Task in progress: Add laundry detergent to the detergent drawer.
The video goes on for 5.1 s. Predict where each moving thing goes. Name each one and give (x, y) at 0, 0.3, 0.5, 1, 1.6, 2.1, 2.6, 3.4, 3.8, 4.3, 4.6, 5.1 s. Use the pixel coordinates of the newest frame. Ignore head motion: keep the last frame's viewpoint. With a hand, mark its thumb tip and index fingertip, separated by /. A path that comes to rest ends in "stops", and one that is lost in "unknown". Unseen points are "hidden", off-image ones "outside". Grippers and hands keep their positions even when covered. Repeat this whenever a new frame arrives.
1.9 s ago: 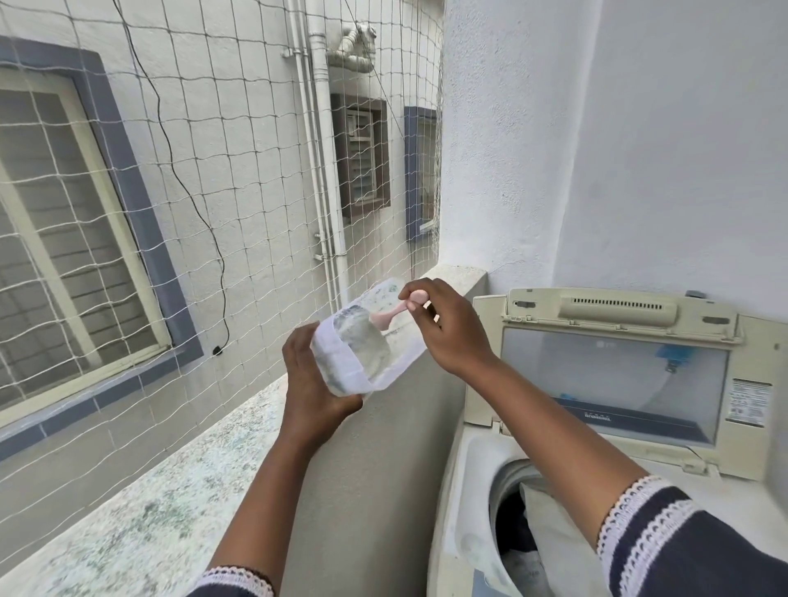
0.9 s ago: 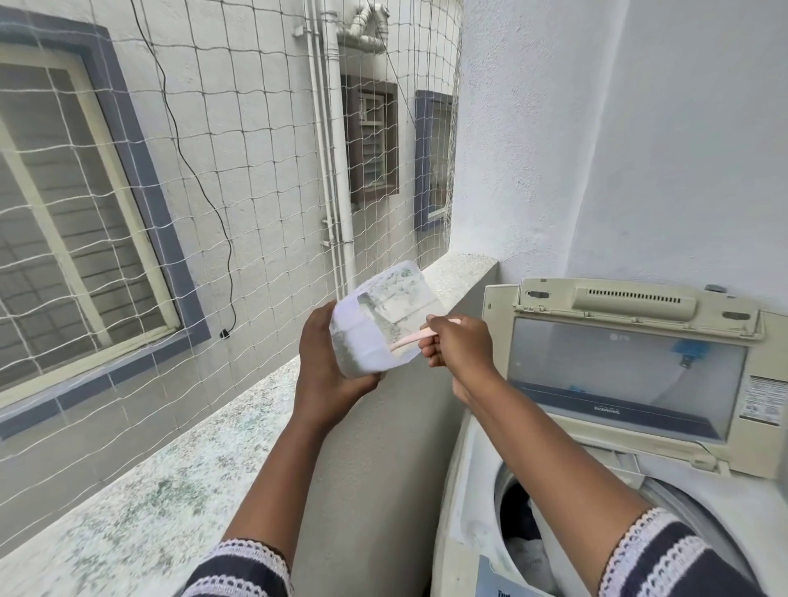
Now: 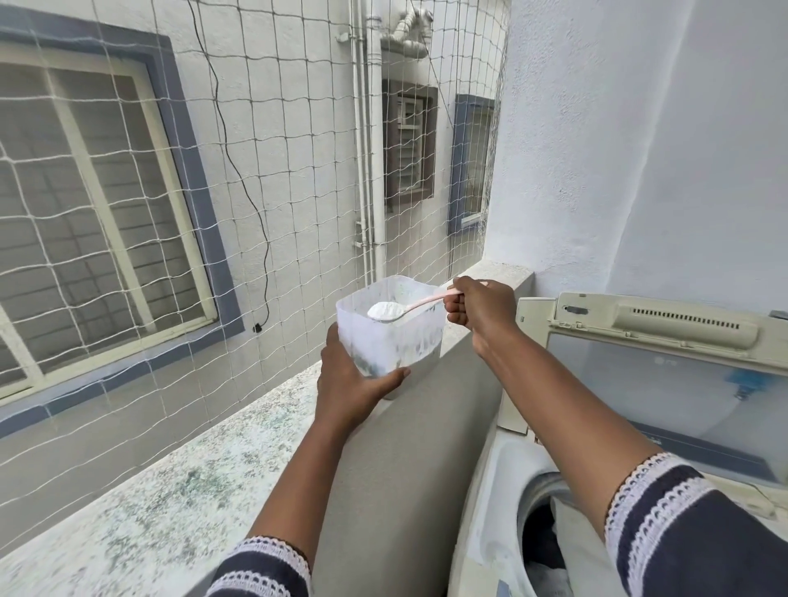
translucent plastic detergent container: (390, 332) (386, 332) (386, 333) (378, 336) (378, 336) (378, 336) (378, 336) (378, 336) (378, 336) (375, 331) (397, 333) (411, 346)
pink plastic spoon: (421, 303) (419, 299) (422, 293) (473, 283) (641, 353) (698, 448) (687, 478) (664, 412) (570, 317) (449, 305) (464, 312) (450, 362)
left hand: (410, 370)/(347, 317) (408, 368)/(344, 311) (405, 358)/(328, 307) (515, 402)/(514, 398) (601, 446)/(598, 437) (639, 492)/(601, 476) (642, 508)/(625, 488) (598, 466)/(590, 442) (508, 390)/(507, 374) (417, 369)/(329, 320) (416, 381)/(388, 314) (427, 386)/(376, 321)
right hand: (457, 287)/(453, 290) (455, 284)/(450, 288) (458, 278)/(454, 281) (515, 268)/(512, 268) (688, 345)/(681, 349) (740, 444)/(732, 448) (704, 472)/(700, 475) (689, 429)/(678, 416) (600, 335)/(589, 320) (467, 308)/(455, 300) (477, 314)/(466, 308) (459, 365)/(450, 370)

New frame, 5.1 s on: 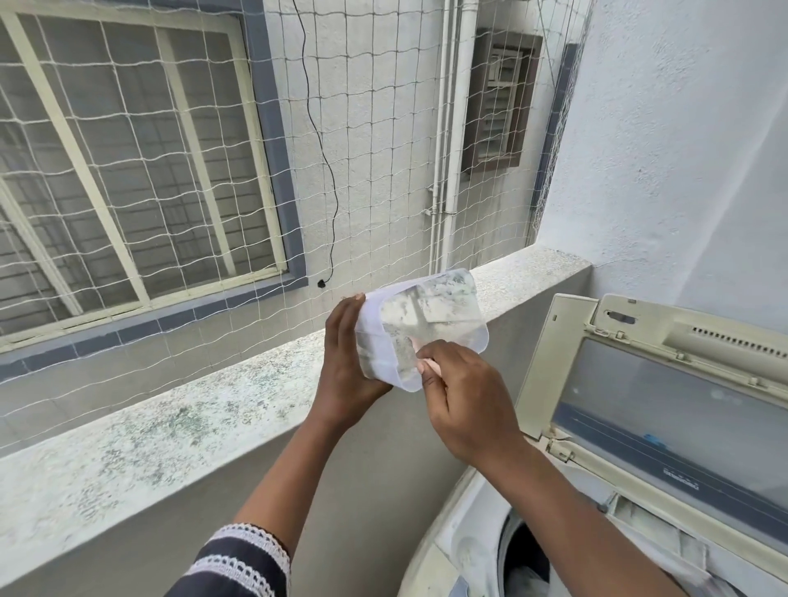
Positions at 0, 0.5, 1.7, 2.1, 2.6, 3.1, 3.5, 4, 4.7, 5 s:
translucent plastic detergent container: (416, 327) (398, 308) (364, 319) (364, 319) (364, 319) (364, 319) (364, 319) (364, 319) (381, 307) (400, 330)
pink plastic spoon: (421, 354) (426, 311) (496, 283) (645, 385) (730, 519) (702, 541) (693, 538) (635, 386) (426, 289) (428, 308)
left hand: (407, 373)/(362, 299) (398, 362)/(339, 291) (495, 435)/(495, 397) (565, 472)/(560, 453) (627, 535)/(617, 519) (625, 545)/(619, 525) (631, 537)/(633, 511) (499, 393)/(510, 369) (391, 363)/(345, 289) (399, 378)/(352, 300)
right hand: (428, 359)/(422, 362) (465, 307)/(452, 305) (559, 281)/(544, 277) (721, 398)/(701, 392) outside/(782, 537) (762, 561)/(746, 561) (755, 554)/(737, 554) (691, 398)/(682, 393) (452, 288)/(437, 283) (440, 318)/(430, 309)

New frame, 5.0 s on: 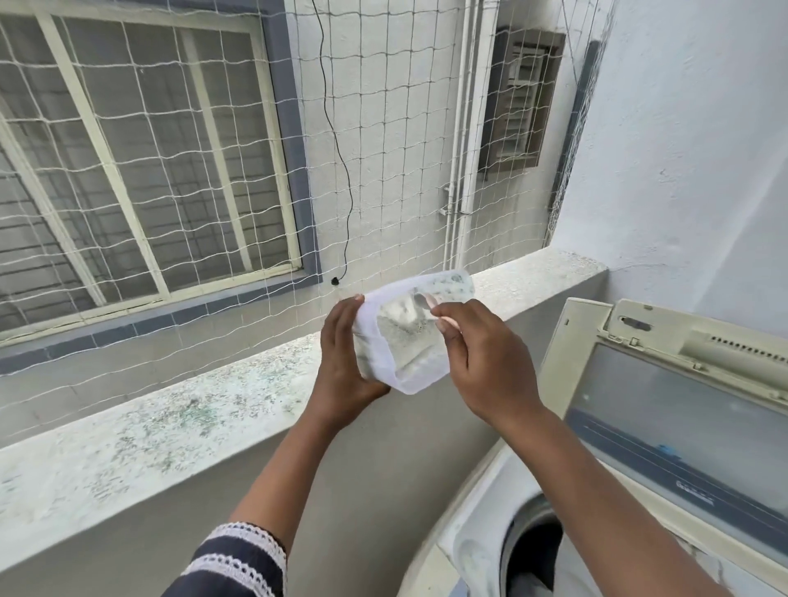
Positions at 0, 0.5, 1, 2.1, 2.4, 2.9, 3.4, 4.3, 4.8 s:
translucent plastic detergent container: (409, 330) (421, 334) (412, 318) (374, 313) stops
pink plastic spoon: (435, 309) (431, 336) (423, 331) (432, 263) (507, 289) (711, 427) (738, 550) (719, 563) (632, 436)
left hand: (405, 378)/(360, 299) (412, 378)/(369, 298) (403, 368)/(350, 290) (412, 355)/(378, 318) (508, 410)/(505, 396) (613, 494)/(627, 481) (632, 549)/(613, 497) (636, 563)/(616, 501) (565, 473)/(556, 428)
right hand: (447, 320)/(437, 310) (429, 368)/(422, 364) (451, 328)/(433, 324) (477, 261)/(462, 252) (572, 291)/(552, 282) outside/(778, 436) outside outside/(780, 585) (729, 437)/(686, 436)

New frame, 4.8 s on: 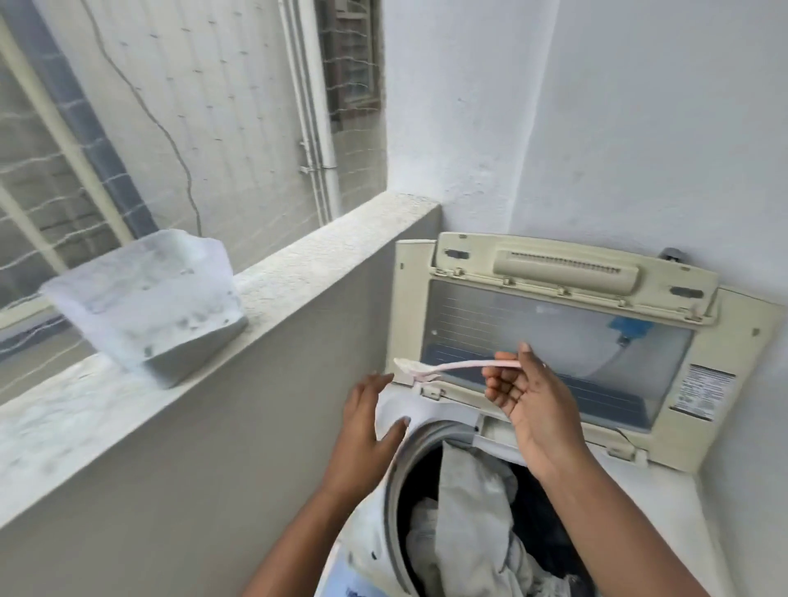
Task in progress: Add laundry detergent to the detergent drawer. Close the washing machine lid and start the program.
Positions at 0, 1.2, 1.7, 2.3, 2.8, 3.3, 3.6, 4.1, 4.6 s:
pink plastic spoon: (458, 364) (123, 316) (123, 316) hidden hidden hidden hidden hidden hidden
white detergent drawer: (499, 438) (499, 438) (499, 438) (514, 439) (512, 435) (511, 427) stops
left hand: (406, 419)/(394, 377) (169, 423)/(172, 397) (389, 429)/(398, 406) (482, 440)/(481, 391) (477, 425)/(474, 393) (478, 413)/(476, 395) (476, 421)/(474, 396) (472, 411)/(471, 397) (498, 399)/(492, 377)
right hand: (521, 345)/(494, 353) (218, 285)/(224, 271) (461, 402)/(462, 388) (544, 476)/(551, 419) (555, 451)/(555, 420) (565, 437)/(552, 420) (572, 436)/(558, 418) (568, 428)/(554, 415) (539, 413)/(556, 392)

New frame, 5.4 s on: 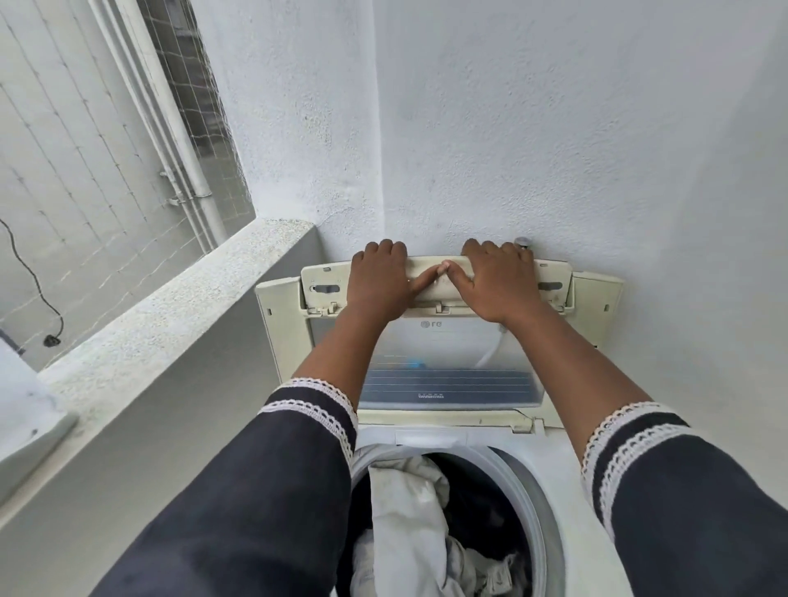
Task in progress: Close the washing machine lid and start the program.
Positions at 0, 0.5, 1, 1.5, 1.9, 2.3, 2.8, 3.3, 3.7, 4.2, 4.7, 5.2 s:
washing machine lid with window: (433, 345) (441, 373) (439, 436) (433, 507) (437, 520) stops
left hand: (440, 266)/(395, 263) (453, 325)/(384, 332) (458, 483)/(385, 444) outside/(391, 595) outside outside outside outside outside outside outside outside
right hand: (449, 263)/(470, 255) (455, 315)/(482, 315) (469, 448)/(495, 435) outside outside outside outside outside outside outside stops

